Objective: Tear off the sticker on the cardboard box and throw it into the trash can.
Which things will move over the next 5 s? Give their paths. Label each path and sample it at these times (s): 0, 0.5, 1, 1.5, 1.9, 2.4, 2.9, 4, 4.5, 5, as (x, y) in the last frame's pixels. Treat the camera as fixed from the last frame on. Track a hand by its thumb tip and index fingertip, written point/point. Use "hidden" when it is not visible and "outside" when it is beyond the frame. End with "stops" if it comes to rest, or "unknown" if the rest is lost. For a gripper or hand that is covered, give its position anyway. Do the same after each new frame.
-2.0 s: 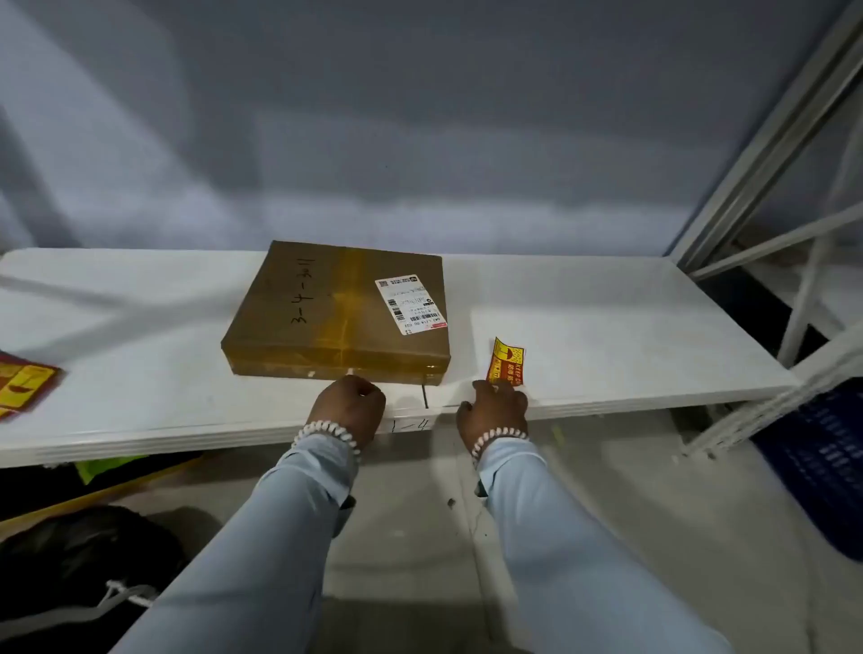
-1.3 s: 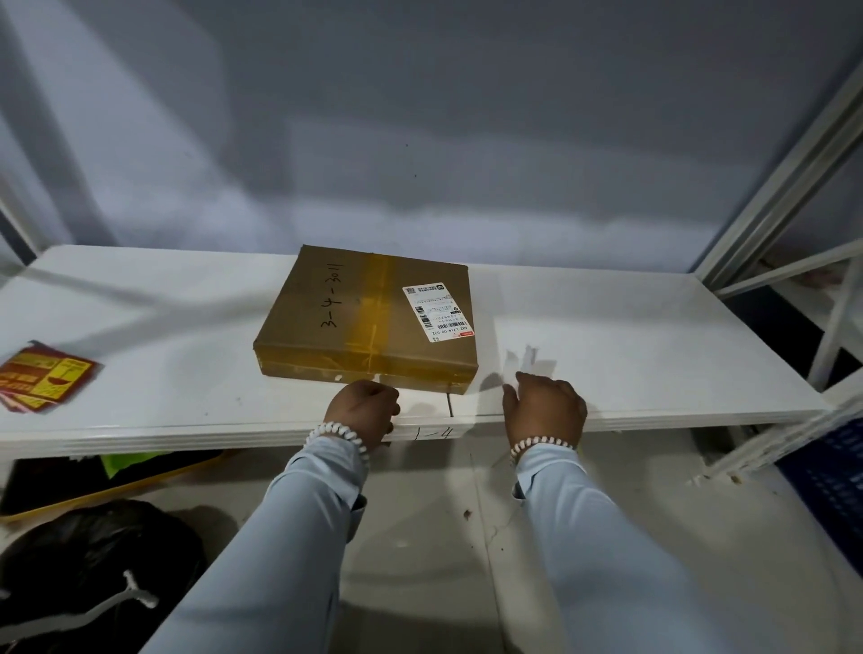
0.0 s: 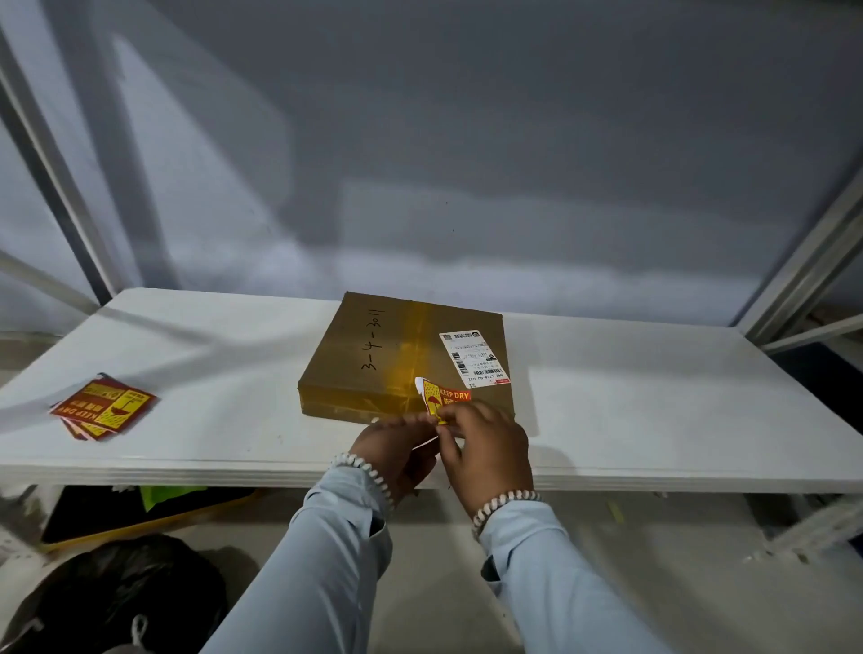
red and yellow KEEP DRY sticker: (442, 399) (438, 400) (440, 399) (469, 404) (475, 406) (546, 423) (464, 399) (149, 550) (158, 544) (146, 555)
white sticker backing paper: hidden hidden hidden (424, 416) (424, 414) (304, 416) (146, 523) outside outside outside
left hand: (433, 425)/(439, 419) (435, 418)/(445, 415) (438, 420)/(446, 417) (399, 421)/(408, 417) (394, 420)/(403, 414) (292, 436)/(301, 432) (133, 537)/(138, 534) outside outside outside
right hand: (436, 424)/(439, 413) (436, 420)/(439, 415) (438, 419)/(439, 419) (501, 400)/(489, 412) (511, 401)/(496, 415) (556, 429)/(555, 433) (485, 396)/(472, 407) (186, 527)/(170, 536) (195, 523)/(177, 534) (183, 532)/(168, 543)

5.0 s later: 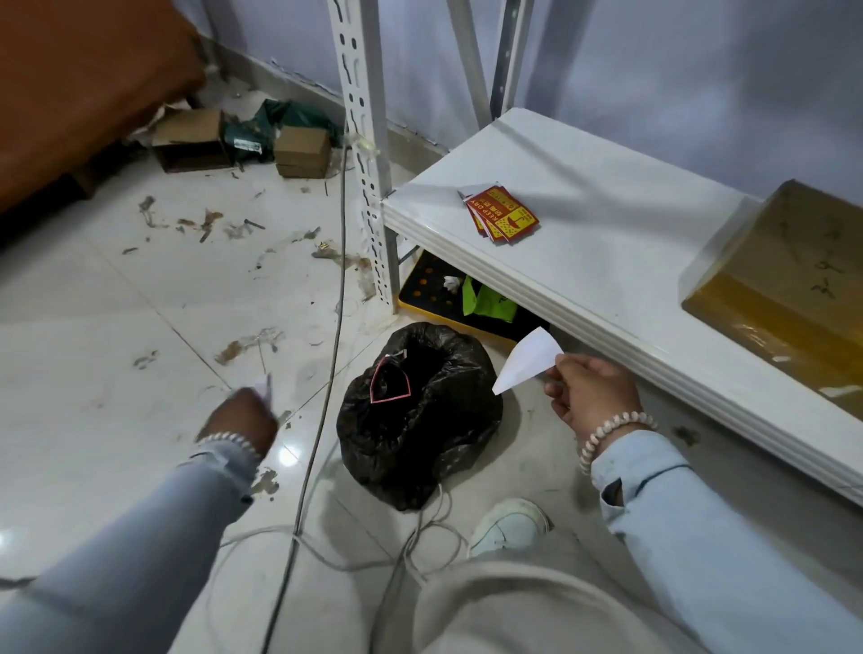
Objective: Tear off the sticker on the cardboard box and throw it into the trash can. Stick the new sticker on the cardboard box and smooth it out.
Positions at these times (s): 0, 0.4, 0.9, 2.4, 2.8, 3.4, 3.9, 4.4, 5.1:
taped brown cardboard box: (796, 290) (796, 290) (796, 290) (796, 290) (796, 290) (831, 306) (862, 310) outside outside
red and yellow KEEP DRY sticker: (527, 359) (514, 371) (512, 384) outside outside outside outside outside outside
white sticker backing paper: (266, 392) (414, 351) (432, 372) hidden hidden hidden hidden hidden hidden
left hand: (274, 394)/(267, 410) (415, 359)/(413, 370) (427, 359)/(419, 372) outside outside/(844, 397) (853, 376)/(823, 375) outside outside outside
right hand: (559, 358)/(550, 361) (546, 370)/(537, 371) (541, 384)/(534, 384) outside outside outside outside outside outside

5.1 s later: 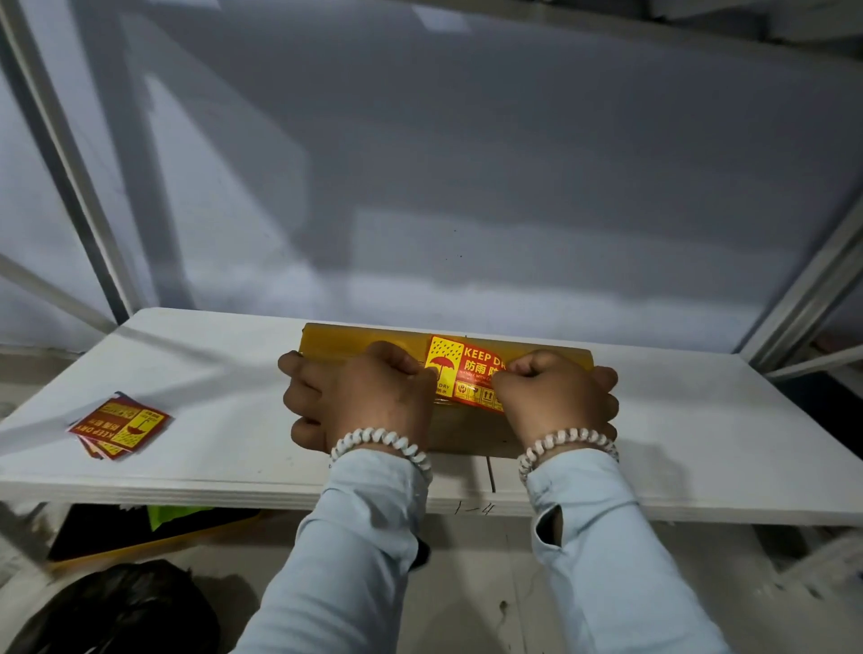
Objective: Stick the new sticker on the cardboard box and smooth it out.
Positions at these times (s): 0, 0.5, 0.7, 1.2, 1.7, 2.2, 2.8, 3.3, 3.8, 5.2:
taped brown cardboard box: (448, 384) (450, 379) (449, 376) (447, 373) (446, 373) (451, 373) (452, 364) (451, 363) (440, 359) (446, 379)
red and yellow KEEP DRY sticker: (465, 372) (472, 366) (477, 362) (457, 348) (454, 353) (454, 352) (459, 349) (453, 352) (448, 362) (450, 393)
left hand: (430, 375)/(409, 383) (397, 364)/(378, 347) (399, 344)/(361, 308) (391, 336)/(364, 305) (434, 343)/(371, 309) (436, 353)/(373, 312) (410, 347)/(369, 311) (432, 354)/(368, 311) (422, 367)/(316, 311) (420, 391)/(321, 351)
right hand: (499, 375)/(506, 380) (497, 364)/(510, 378) (505, 359)/(513, 375) (473, 338)/(483, 348) (467, 341)/(485, 353) (468, 335)/(488, 358) (417, 392)/(405, 339) (453, 381)/(463, 323) (450, 382)/(473, 330) (471, 396)/(561, 384)

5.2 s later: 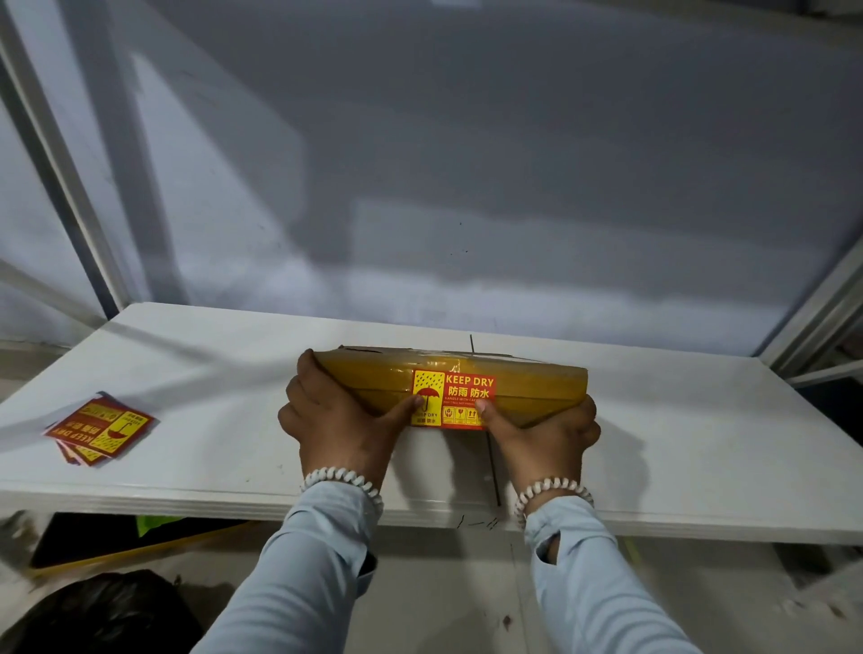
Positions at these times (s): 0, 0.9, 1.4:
red and yellow KEEP DRY sticker: (453, 401) (454, 409) (441, 433)
left hand: (420, 398)/(312, 353) (441, 425)/(305, 361) (405, 448)/(306, 377)
right hand: (476, 404)/(575, 392) (466, 426)/(604, 394) (489, 450)/(551, 430)

